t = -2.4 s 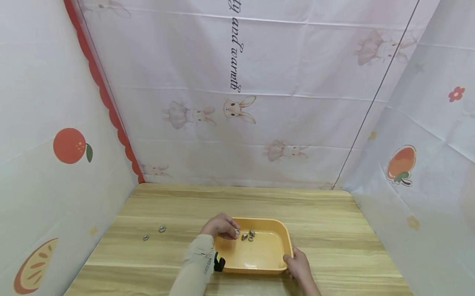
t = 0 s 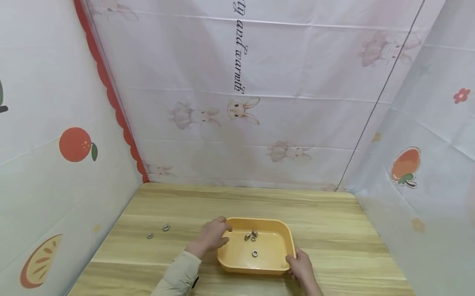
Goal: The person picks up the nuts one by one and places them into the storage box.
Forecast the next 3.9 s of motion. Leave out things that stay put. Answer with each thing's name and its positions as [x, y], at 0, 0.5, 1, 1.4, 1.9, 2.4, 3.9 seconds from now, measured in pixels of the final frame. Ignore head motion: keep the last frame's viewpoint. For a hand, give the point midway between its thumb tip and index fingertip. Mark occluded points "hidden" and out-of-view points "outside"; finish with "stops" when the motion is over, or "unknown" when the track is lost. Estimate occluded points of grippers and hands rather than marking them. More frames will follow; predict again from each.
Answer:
left hand: [226, 235] [211, 229] [201, 231] [194, 229] [182, 230] [175, 228] [166, 227]

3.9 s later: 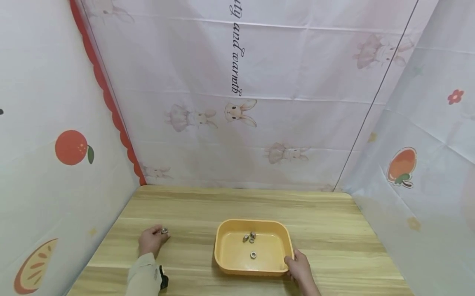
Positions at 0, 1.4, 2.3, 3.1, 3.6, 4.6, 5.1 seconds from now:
silver metal hex nut: [164, 230] hidden [174, 233] [189, 231] [199, 231] [223, 232] [235, 235]
left hand: [163, 230] [165, 234] [172, 233] [190, 231] [199, 231] [222, 234] [233, 237]

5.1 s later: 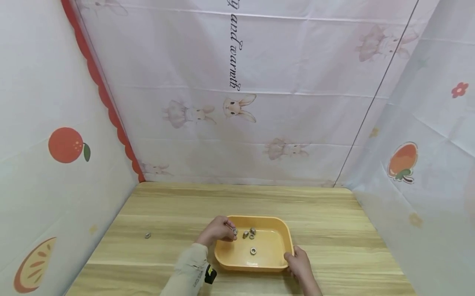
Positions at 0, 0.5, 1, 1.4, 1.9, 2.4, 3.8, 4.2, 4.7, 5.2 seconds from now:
left hand: [232, 233] [237, 234] [237, 239] [237, 238] [235, 233] [237, 237] [214, 234] [202, 231] [183, 231] [174, 232]

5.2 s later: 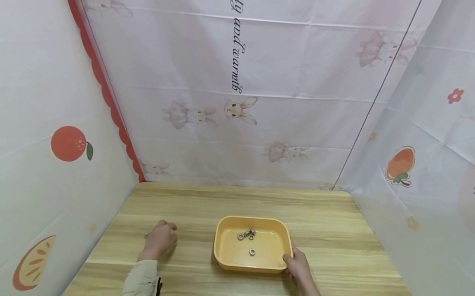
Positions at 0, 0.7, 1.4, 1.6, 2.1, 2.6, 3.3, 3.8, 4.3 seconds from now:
silver metal hex nut: [145, 236] [145, 236] [145, 236] [145, 236] [145, 236] [147, 238] [150, 244] [164, 241] [178, 238]
left hand: [173, 233] [164, 235] [148, 235] [143, 236] [143, 241] [147, 239] [150, 245] [161, 239] [176, 239]

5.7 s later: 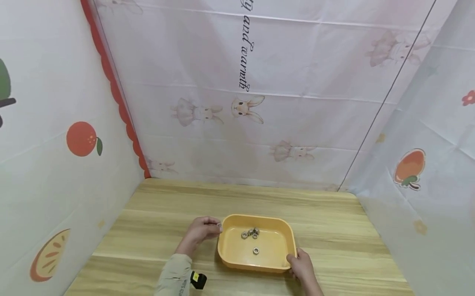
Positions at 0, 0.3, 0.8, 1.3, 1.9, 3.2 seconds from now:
silver metal hex nut: [220, 225] [226, 226] [235, 228] [241, 233] [246, 233] [251, 247]
left hand: [218, 225] [225, 225] [233, 228] [238, 235] [244, 233] [246, 239]

